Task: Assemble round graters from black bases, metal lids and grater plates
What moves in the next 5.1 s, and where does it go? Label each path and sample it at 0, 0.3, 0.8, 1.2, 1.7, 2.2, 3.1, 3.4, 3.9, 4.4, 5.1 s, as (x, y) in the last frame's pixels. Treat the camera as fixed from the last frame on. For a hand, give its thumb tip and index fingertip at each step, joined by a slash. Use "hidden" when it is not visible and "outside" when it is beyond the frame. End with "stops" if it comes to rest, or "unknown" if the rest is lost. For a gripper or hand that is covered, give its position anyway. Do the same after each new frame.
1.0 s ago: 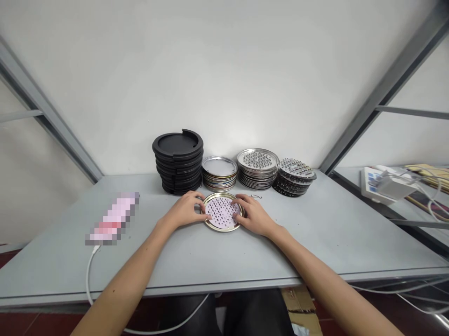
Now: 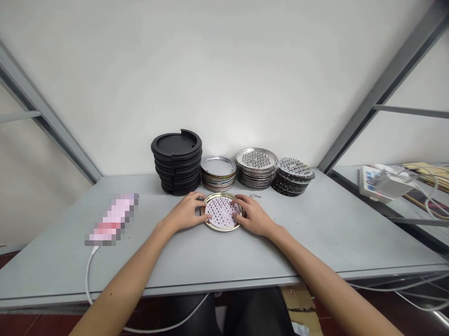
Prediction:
gold-rimmed metal lid: (222, 212) (222, 212) (220, 231) (223, 231) (223, 231) (223, 233) (224, 234) (223, 234) (223, 233) (224, 234) (225, 221)
pinkish spiked grater plate: (222, 212) (222, 212) (220, 231) (223, 231) (223, 231) (224, 233) (224, 234) (223, 234) (223, 233) (224, 234) (225, 221)
left hand: (211, 217)/(211, 209) (207, 212)/(209, 209) (211, 209)/(219, 209) (215, 216)/(215, 209) (218, 230)/(219, 216) (219, 230)/(218, 216) (218, 228)/(218, 216) (218, 228)/(218, 217) (218, 227)/(218, 216) (217, 227)/(218, 216) (218, 235)/(219, 204)
right hand: (235, 215)/(230, 204) (234, 214)/(230, 204) (235, 210)/(230, 209) (227, 215)/(222, 208) (224, 220)/(218, 210) (222, 227)/(218, 212) (225, 219)/(218, 212) (224, 220)/(218, 216) (225, 219)/(218, 215) (225, 218)/(218, 215) (231, 204)/(226, 203)

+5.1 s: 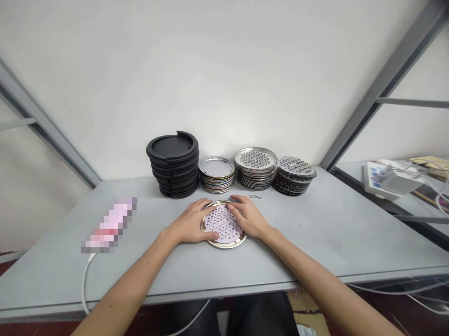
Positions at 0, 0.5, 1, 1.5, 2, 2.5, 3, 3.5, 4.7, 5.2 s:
gold-rimmed metal lid: (224, 224) (224, 224) (223, 224) (223, 224) (225, 227) (225, 227) (225, 227) (225, 224) hidden (225, 211)
perforated silver lid: (255, 159) (255, 159) (254, 158) (254, 153) (219, 186) (223, 206) (224, 214) (225, 218) (225, 218) (225, 206)
left hand: (218, 239)/(218, 206) (217, 237)/(218, 206) (216, 235)/(217, 206) (215, 235)/(217, 206) (213, 213)/(194, 177) (215, 232)/(202, 186) (217, 236)/(207, 199) (216, 247)/(211, 200) (216, 246)/(210, 204) (205, 211)/(209, 206)
right hand: (230, 206)/(225, 205) (253, 184)/(247, 176) (255, 168)/(253, 170) (258, 158)/(254, 158) (248, 176)/(241, 174) (245, 196)/(240, 190) (239, 225)/(235, 199) (240, 243)/(236, 198) (239, 242)/(235, 201) (245, 212)/(240, 202)

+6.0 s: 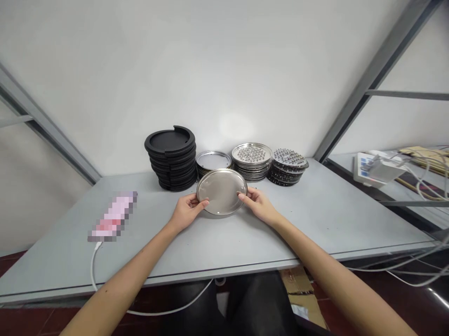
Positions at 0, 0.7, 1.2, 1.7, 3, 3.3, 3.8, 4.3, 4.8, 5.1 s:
perforated silver lid: hidden hidden (223, 194) (221, 196) (226, 202) (226, 204) (234, 203) stops
black round base: (170, 141) (170, 141) (170, 141) (170, 141) (170, 141) (170, 141) (170, 141) (170, 141) (180, 139) (201, 139)
left hand: (209, 201)/(208, 201) (201, 194)/(204, 194) (208, 205)/(206, 187) (203, 203)/(208, 193) (212, 215)/(216, 200) (214, 220)/(217, 203) (220, 226)/(225, 206) (161, 156)/(162, 145) (163, 156)/(166, 149) (164, 159)/(166, 148)
right hand: (238, 195)/(237, 198) (236, 202)/(234, 204) (243, 199)/(237, 191) (240, 201)/(235, 190) (249, 213)/(234, 203) (244, 206)/(236, 204) (246, 196)/(248, 205) (196, 159)/(187, 141) (195, 142)/(189, 139) (225, 153)/(215, 144)

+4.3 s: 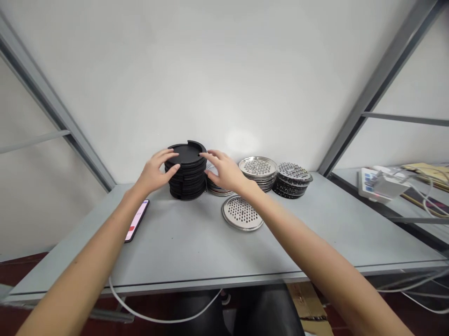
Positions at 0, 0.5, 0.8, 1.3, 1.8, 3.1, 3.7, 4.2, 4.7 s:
perforated silver lid: (243, 213) (243, 213) (243, 213) (243, 213) (243, 212) (236, 212) (230, 214) (228, 215) (227, 218)
black round base: (184, 154) (194, 152) (214, 153) (209, 225) (199, 212) (210, 216) (218, 216) (220, 216) (223, 219)
left hand: (179, 167)/(179, 157) (179, 167)/(182, 161) (180, 170)/(182, 160) (188, 219)/(190, 198) (176, 217)/(183, 206) (213, 222)/(216, 206) (217, 226)/(220, 209) (213, 238)/(216, 210) (218, 242)/(219, 207)
right hand: (209, 170)/(201, 155) (208, 155)/(202, 153) (235, 166)/(226, 158) (242, 222)/(229, 219) (236, 218)/(229, 204) (238, 235)/(232, 221) (244, 218)/(240, 205) (244, 232)/(238, 203) (242, 236)/(237, 201)

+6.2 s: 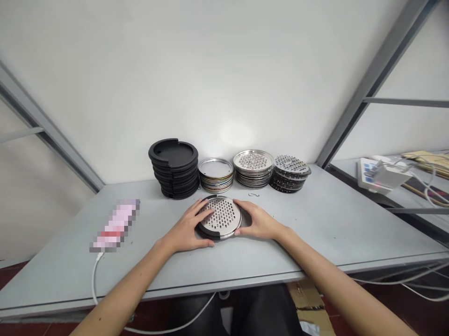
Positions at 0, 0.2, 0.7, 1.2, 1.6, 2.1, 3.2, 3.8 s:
perforated silver lid: (220, 217) (219, 219) (209, 221) (163, 217) stops
black round base: (216, 218) (215, 221) (206, 223) (160, 220) stops
plain silver metal lid: (215, 168) (215, 168) (215, 168) (215, 168) (215, 168) (215, 168) (214, 161) (228, 200)
left hand: (212, 246)/(213, 209) (210, 249)/(217, 216) (198, 248)/(207, 220) (159, 239)/(161, 216) (184, 229)/(187, 216) (217, 217)/(221, 198) (214, 213)/(219, 210) (203, 203)/(206, 204)
right hand: (236, 236)/(231, 198) (237, 234)/(231, 202) (237, 224)/(232, 205) (237, 219)/(232, 208) (238, 215)/(234, 208) (262, 187)/(258, 182) (223, 164)/(219, 165) (248, 209)/(239, 208)

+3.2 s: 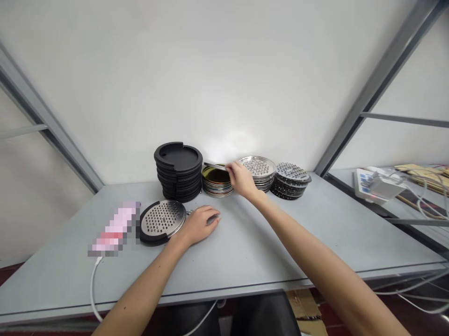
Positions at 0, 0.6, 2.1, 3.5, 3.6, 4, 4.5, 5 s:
plain silver metal lid: (218, 166) (233, 206) (228, 216) (231, 221) (231, 221) (232, 220) (229, 217) (226, 216)
silver spiked grater plate: (293, 172) (293, 172) (293, 171) (234, 212) (234, 214) (232, 215) (230, 214) (226, 215)
left hand: (218, 218)/(223, 216) (208, 208)/(211, 209) (218, 223)/(223, 214) (213, 220)/(221, 208) (213, 221)/(221, 209) (217, 223)/(221, 214) (218, 223)/(218, 221) (212, 221)/(216, 215)
right hand: (227, 170)/(223, 171) (252, 216)/(244, 214) (288, 173)/(282, 174) (249, 221)/(244, 223) (248, 225)/(243, 226) (245, 229)/(240, 229) (246, 224)/(242, 221) (246, 223)/(239, 219)

